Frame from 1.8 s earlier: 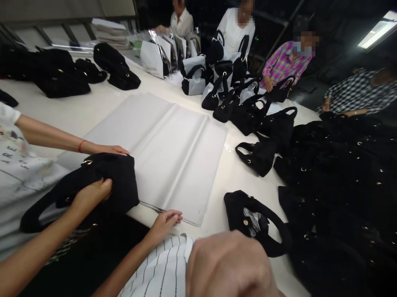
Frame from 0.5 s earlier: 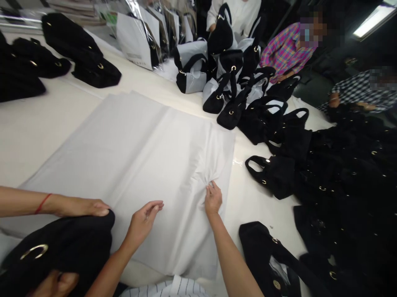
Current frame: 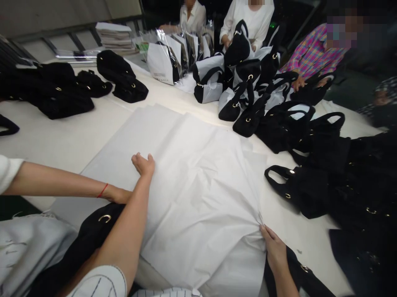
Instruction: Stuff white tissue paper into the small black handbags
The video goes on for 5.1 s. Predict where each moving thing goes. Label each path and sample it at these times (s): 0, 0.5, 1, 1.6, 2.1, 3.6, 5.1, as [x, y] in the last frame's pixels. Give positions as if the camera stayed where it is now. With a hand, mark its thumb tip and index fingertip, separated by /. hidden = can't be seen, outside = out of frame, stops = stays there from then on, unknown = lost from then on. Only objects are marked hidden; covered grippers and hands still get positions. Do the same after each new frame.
white tissue paper sheet: [195, 198] [198, 193] [211, 205] [235, 230] [256, 253] hidden outside
small black handbag: [298, 276] [298, 276] [298, 276] [298, 276] [298, 276] [298, 276] [265, 296]
left hand: [150, 155]/[139, 153] [180, 156]/[172, 162] [218, 188]/[218, 188] [245, 259]/[241, 237] outside/[256, 282] unknown
right hand: [262, 226]/[263, 225] [255, 211]/[253, 209] [230, 212]/[226, 201] [268, 260]/[257, 243] unknown

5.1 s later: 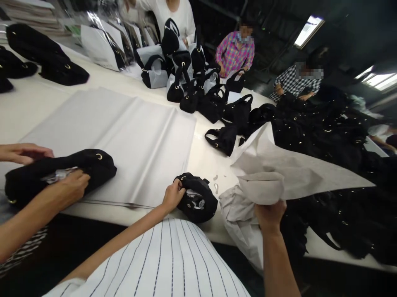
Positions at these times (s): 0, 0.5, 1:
small black handbag: [197, 198] [193, 190] [190, 184]

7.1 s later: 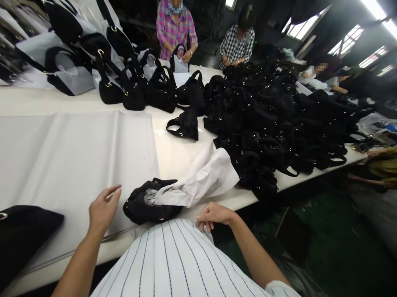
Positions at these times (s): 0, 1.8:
white tissue paper sheet: [195, 181] [150, 146]
right hand: [195, 212]/[194, 220] [158, 157]/[161, 127]

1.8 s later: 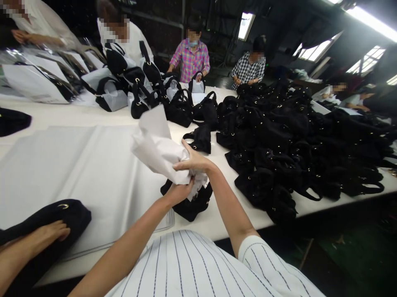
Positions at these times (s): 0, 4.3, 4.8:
white tissue paper sheet: [172, 157] hidden [188, 195]
small black handbag: [188, 200] [172, 201] [171, 208]
left hand: [195, 179]/[193, 172] [172, 207]/[175, 207] [167, 226]/[172, 215]

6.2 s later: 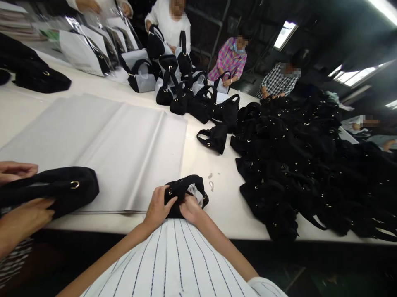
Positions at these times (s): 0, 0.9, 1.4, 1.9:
white tissue paper sheet: [195, 193] [189, 199] [180, 196] [180, 189]
left hand: [175, 196]/[171, 187] [171, 202]/[174, 208] unknown
right hand: [180, 190]/[175, 192] [192, 210]/[189, 198] [183, 206]/[179, 209] [179, 202]/[177, 203]

